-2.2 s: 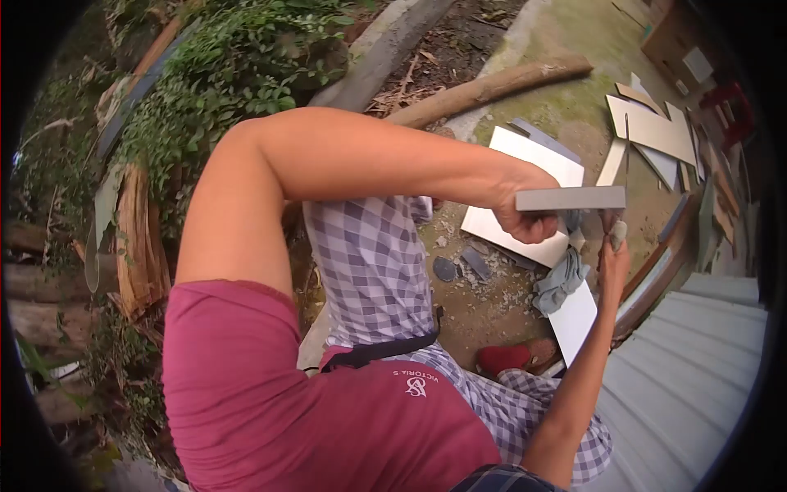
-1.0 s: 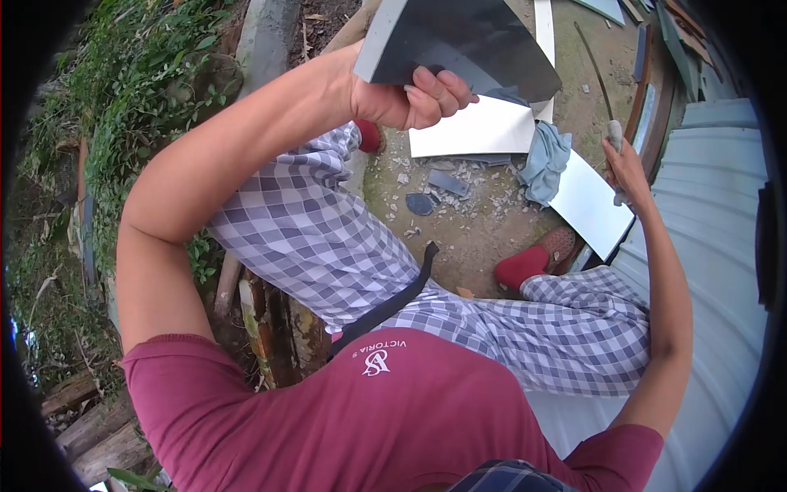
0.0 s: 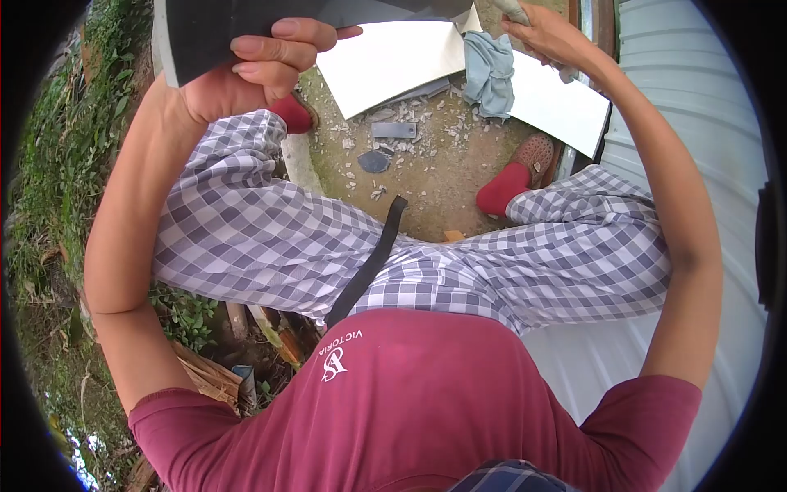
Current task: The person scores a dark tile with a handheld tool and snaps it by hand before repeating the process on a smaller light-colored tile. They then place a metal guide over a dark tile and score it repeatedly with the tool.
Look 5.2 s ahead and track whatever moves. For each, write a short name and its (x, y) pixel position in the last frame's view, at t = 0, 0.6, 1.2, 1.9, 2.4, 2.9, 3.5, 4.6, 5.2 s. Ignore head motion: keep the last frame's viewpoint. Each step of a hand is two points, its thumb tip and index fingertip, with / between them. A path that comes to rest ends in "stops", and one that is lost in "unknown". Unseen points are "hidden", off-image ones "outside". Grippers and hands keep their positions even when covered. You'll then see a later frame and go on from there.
long dark gray tile: (314, 10) outside outside outside outside outside (357, 21) (400, 95) (413, 26)
thin-bladed hand tool with wrapped handle: (509, 9) (538, 31) (561, 14) (540, 23) (545, 31) (575, 51) (614, 68) (573, 12) (566, 2)
left hand: outside/(358, 32) outside/(355, 29) outside/(352, 26) outside/(351, 24) outside/(341, 25) (322, 7)/(344, 34) (275, 21)/(325, 47) (347, 127)/(330, 141) (356, 59)/(338, 59)
right hand: (506, 25)/(518, 29) (539, 45)/(555, 53) (573, 35)/(581, 36) (545, 48)/(560, 56) (556, 58)/(563, 64) (584, 64)/(592, 62) (611, 74)/(620, 74) (576, 29)/(582, 25) (567, 19)/(573, 14)

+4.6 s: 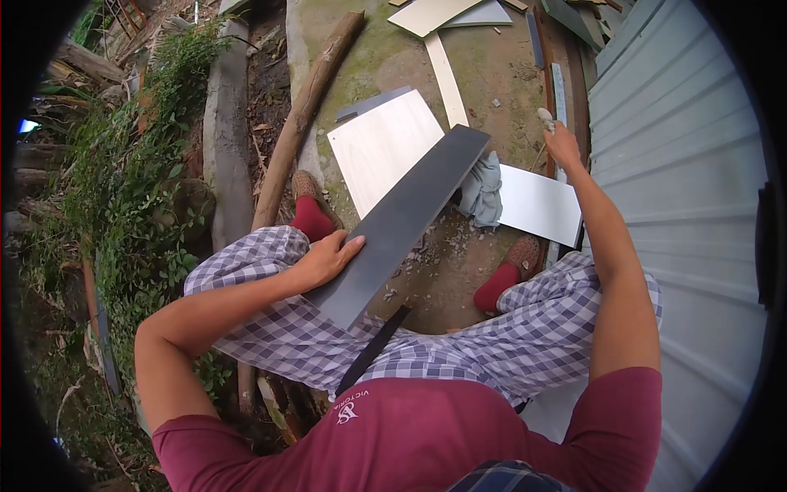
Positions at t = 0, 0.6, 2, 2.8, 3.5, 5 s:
long dark gray tile: (406, 212) (420, 148) (438, 153) (429, 146) stops
thin-bladed hand tool with wrapped handle: (544, 116) (536, 108) (531, 44) (541, 44) (422, 164) (406, 172)
narrow gray guide strip: (535, 38) (535, 38) (527, 16) (520, 27) (393, 128) (365, 156)
left hand: (362, 237)/(349, 247) (373, 180)/(359, 178) (441, 124)/(427, 107) (440, 126)/(425, 108) (411, 135)/(404, 136) (391, 159)/(385, 148)
right hand: (546, 132)/(553, 125) (537, 124)/(544, 118) (536, 50)/(545, 51) (527, 46)/(535, 56) (404, 177)/(407, 181) (408, 192)/(411, 171)

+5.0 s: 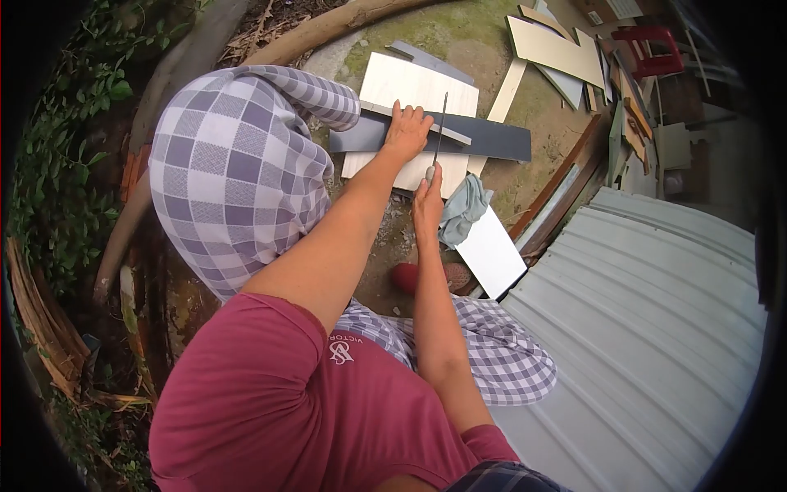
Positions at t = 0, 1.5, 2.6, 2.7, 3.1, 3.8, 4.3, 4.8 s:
thin-bladed hand tool with wrapped handle: (434, 162) hidden (431, 192) (433, 184) (432, 192) (438, 166) (437, 187) (438, 188)

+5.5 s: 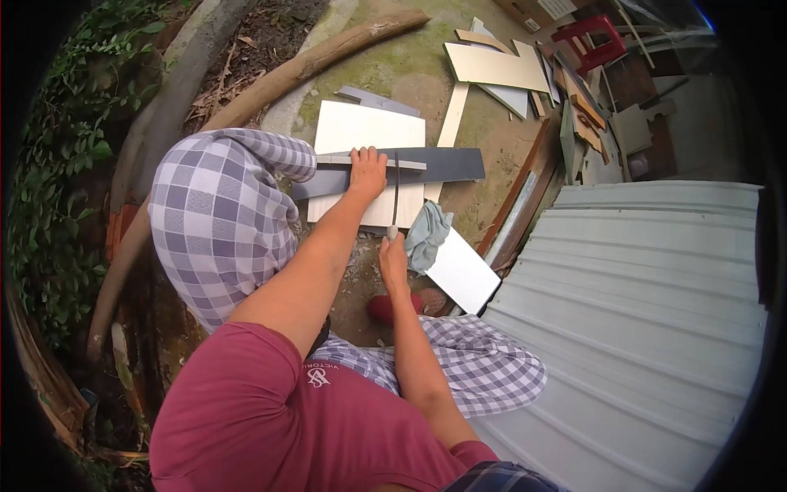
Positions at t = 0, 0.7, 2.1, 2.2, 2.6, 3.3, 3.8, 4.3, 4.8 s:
left hand: (380, 175)/(380, 160) (378, 176)/(379, 160) (381, 179)/(380, 161) (380, 180)/(380, 162) (381, 179)/(380, 162) (379, 180)/(380, 163) (379, 180)/(380, 161) (379, 182)/(381, 162) (362, 186)/(374, 161)

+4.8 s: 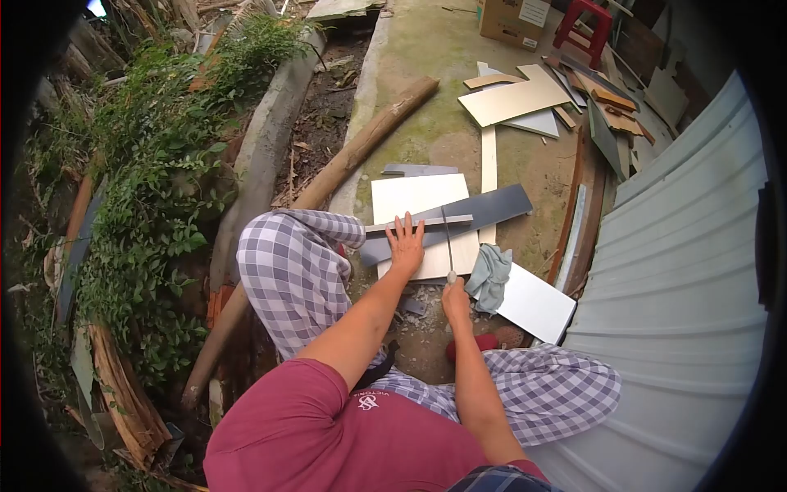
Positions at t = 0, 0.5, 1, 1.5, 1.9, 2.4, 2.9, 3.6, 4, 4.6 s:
right hand: (446, 285)/(456, 282) (449, 292)/(461, 272) (448, 288)/(458, 268) (447, 289)/(459, 269) (447, 286)/(458, 268) (450, 295)/(460, 275) (450, 301)/(461, 282) (447, 303)/(457, 285) (440, 302)/(452, 283) (455, 291)/(466, 273)

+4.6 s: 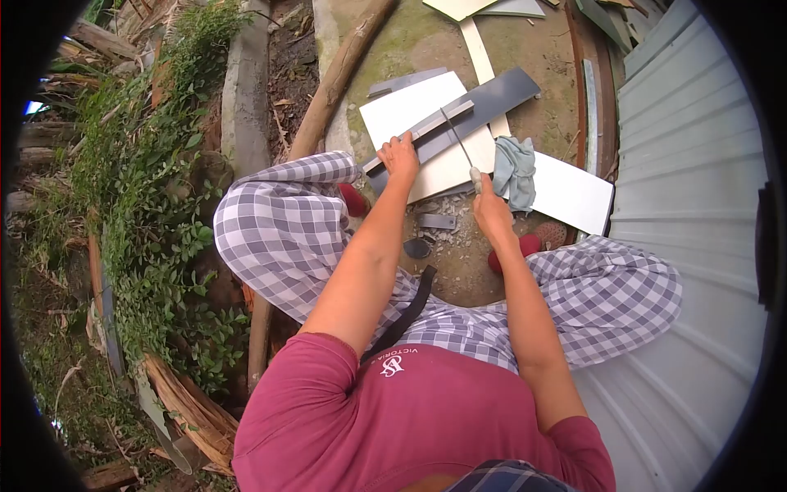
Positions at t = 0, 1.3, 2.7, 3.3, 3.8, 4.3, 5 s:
thin-bladed hand tool with wrapped handle: (471, 166) (459, 168) (461, 177) stops
narrow gray guide strip: (419, 134) (445, 138) stops
left hand: (412, 147)/(409, 136) (427, 147)/(430, 139) (431, 152)/(431, 140) (435, 155)/(430, 139) (436, 155)/(430, 139) (435, 155)/(429, 139) (429, 149)/(428, 141)
right hand: (479, 197)/(485, 174) (464, 200)/(475, 177) (464, 206)/(474, 188) (463, 205)/(473, 190) (464, 204)/(473, 190) (463, 203)/(474, 190) (463, 208)/(471, 197)

